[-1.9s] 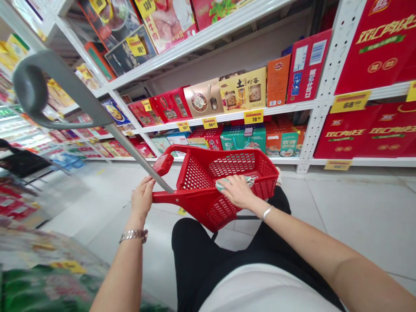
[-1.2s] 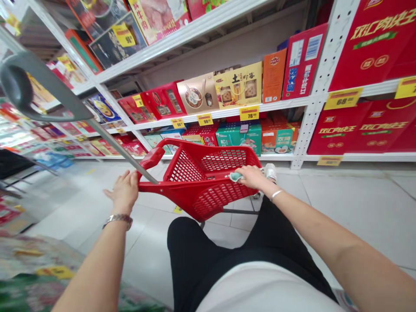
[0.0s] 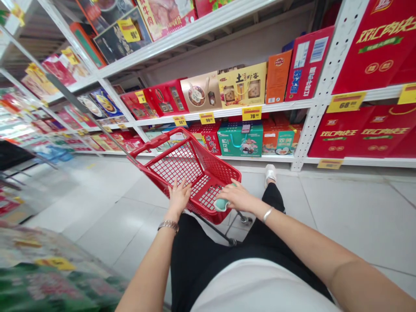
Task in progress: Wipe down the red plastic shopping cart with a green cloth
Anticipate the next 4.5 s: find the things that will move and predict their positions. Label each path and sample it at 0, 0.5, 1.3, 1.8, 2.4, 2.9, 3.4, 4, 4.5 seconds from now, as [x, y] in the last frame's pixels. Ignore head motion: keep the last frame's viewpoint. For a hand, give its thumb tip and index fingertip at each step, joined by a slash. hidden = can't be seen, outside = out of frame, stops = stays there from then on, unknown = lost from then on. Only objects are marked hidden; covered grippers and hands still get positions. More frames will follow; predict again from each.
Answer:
red plastic shopping cart: [192, 176] [192, 175] [204, 174] [206, 176] [211, 179] [214, 177] [211, 172] [212, 167] [213, 169]
green cloth: [222, 203] [227, 198] [226, 199] [214, 212] [234, 157] [220, 204] [238, 150] [221, 167] [255, 143]
left hand: [189, 189]/[193, 185] [185, 187]/[187, 179] [193, 193]/[188, 184] [184, 201]/[181, 189] [182, 201]/[182, 191] [204, 206]/[201, 194] [182, 194]/[182, 189] [186, 191]/[185, 187] [182, 192]/[179, 187]
right hand: [227, 205]/[218, 201] [230, 196]/[223, 196] [231, 195]/[221, 196] [215, 215]/[206, 211] [230, 166]/[226, 166] [220, 211]/[209, 210] [236, 154]/[231, 155] [221, 169]/[216, 168] [260, 141]/[253, 142]

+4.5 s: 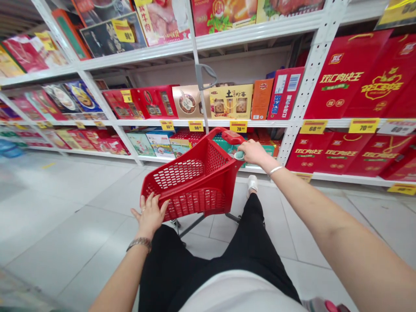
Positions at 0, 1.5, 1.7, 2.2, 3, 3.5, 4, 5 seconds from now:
red plastic shopping cart: [198, 178] [172, 186] [177, 185] [186, 181] [201, 175] [207, 187] [196, 190] [184, 188]
green cloth: [240, 155] [215, 156] [223, 154] [222, 172] [204, 168] [199, 190] [244, 190] [213, 211]
left hand: [163, 201]/[159, 195] [181, 218]/[182, 213] [175, 223]/[175, 218] [148, 202]/[133, 188] [167, 176]/[167, 178] [146, 189]/[146, 190] [136, 195]/[135, 197] [144, 185]/[138, 185]
right hand: [244, 154]/[239, 154] [223, 155]/[210, 153] [228, 154]/[218, 157] [232, 173]/[215, 171] [205, 176]/[199, 163] [200, 197]/[199, 186] [247, 194]/[243, 188] [216, 216]/[210, 204]

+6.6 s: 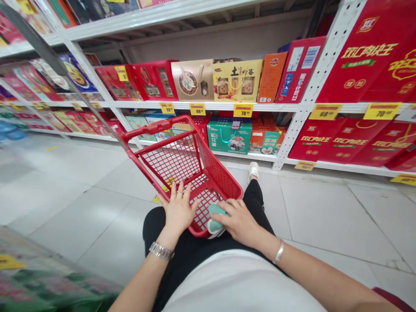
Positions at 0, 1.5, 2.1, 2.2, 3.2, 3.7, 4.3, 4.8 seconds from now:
red plastic shopping cart: [192, 178] [197, 185] [196, 182] [195, 182] [194, 162] [188, 160] [184, 161] [184, 167]
green cloth: [216, 218] [205, 148] [241, 189] [240, 192] [218, 190] [186, 200] [194, 172] [212, 148]
left hand: [197, 198]/[190, 185] [201, 206]/[197, 202] [204, 202]/[203, 200] [204, 201]/[203, 201] [194, 177]/[188, 170] [166, 184]/[163, 174] [189, 179]/[178, 173] [181, 189]/[177, 186]
right hand: [222, 222]/[209, 219] [211, 157]/[202, 157] [245, 202]/[236, 194] [244, 206]/[235, 198] [223, 187]/[214, 189] [192, 201]/[181, 201] [200, 173]/[190, 173] [217, 148]/[209, 148]

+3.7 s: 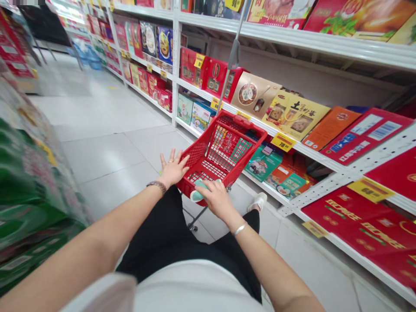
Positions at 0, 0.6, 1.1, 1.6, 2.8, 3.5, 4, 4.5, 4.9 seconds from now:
red plastic shopping cart: [218, 158] [213, 156] [211, 161] [213, 162] [219, 173] [218, 162] [210, 161] [210, 160] [216, 160]
green cloth: [198, 191] [215, 171] [242, 159] [266, 155] [303, 191] [245, 187] [265, 153] [259, 157] [241, 173]
left hand: [187, 167]/[189, 157] [210, 174]/[202, 164] [199, 178]/[195, 173] [187, 165]/[186, 169] [213, 168]/[218, 176] [233, 176]/[240, 182] [224, 176]/[223, 188] [198, 163]/[209, 165] [199, 152]/[206, 146]
right hand: [203, 195]/[194, 189] [220, 174]/[211, 170] [247, 162]/[239, 158] [269, 160]/[264, 158] [309, 202]/[297, 184] [237, 195]/[233, 187] [263, 151]/[261, 152] [255, 154]/[254, 157] [236, 170]/[235, 170]

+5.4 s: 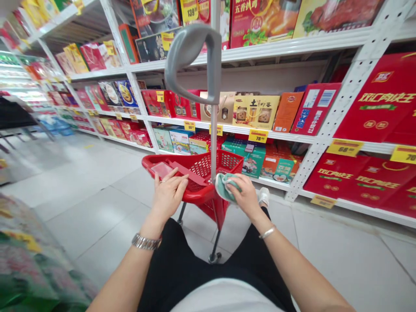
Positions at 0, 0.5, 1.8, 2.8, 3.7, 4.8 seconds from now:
red plastic shopping cart: [202, 178] [215, 183] [198, 181] [188, 184] [208, 182] [206, 186]
green cloth: [226, 186] [199, 193] [211, 207] [220, 212] [222, 195] [243, 164]
left hand: [186, 181]/[192, 179] [177, 184]/[181, 182] [190, 187]/[191, 187] [174, 191]/[176, 185] [179, 206]/[186, 198] [186, 212]/[189, 208]
right hand: [228, 183]/[226, 180] [189, 199]/[193, 179] [210, 212]/[213, 206] [215, 217]/[214, 212] [225, 195]/[221, 187] [244, 164]/[240, 160]

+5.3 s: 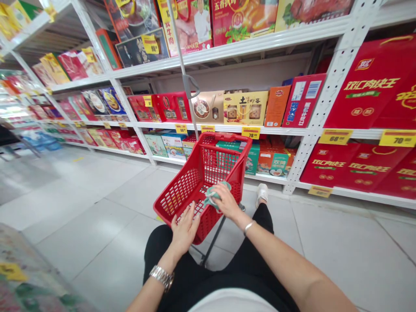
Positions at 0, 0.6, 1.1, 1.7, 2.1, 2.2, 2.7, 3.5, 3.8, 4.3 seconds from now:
red plastic shopping cart: [203, 186] [210, 181] [218, 177] [225, 176] [223, 176] [222, 178] [207, 179] [206, 184] [202, 184] [197, 184]
green cloth: [214, 196] [213, 213] [243, 187] [244, 205] [249, 201] [255, 198] [228, 190] [187, 190] [189, 190] [205, 185]
left hand: [195, 217]/[195, 204] [175, 201]/[167, 195] [209, 211]/[202, 200] [207, 183]/[204, 168] [206, 176]/[203, 175] [208, 179]/[203, 177] [214, 189]/[211, 189] [160, 189]/[162, 190] [165, 194]/[167, 195] [165, 197]/[168, 203]
right hand: [212, 199]/[208, 194] [217, 211]/[212, 204] [242, 192]/[239, 187] [241, 208]/[239, 208] [250, 204]/[245, 201] [254, 199]/[250, 198] [227, 193]/[225, 189] [183, 197]/[178, 189] [188, 197]/[185, 187] [202, 191]/[200, 184]

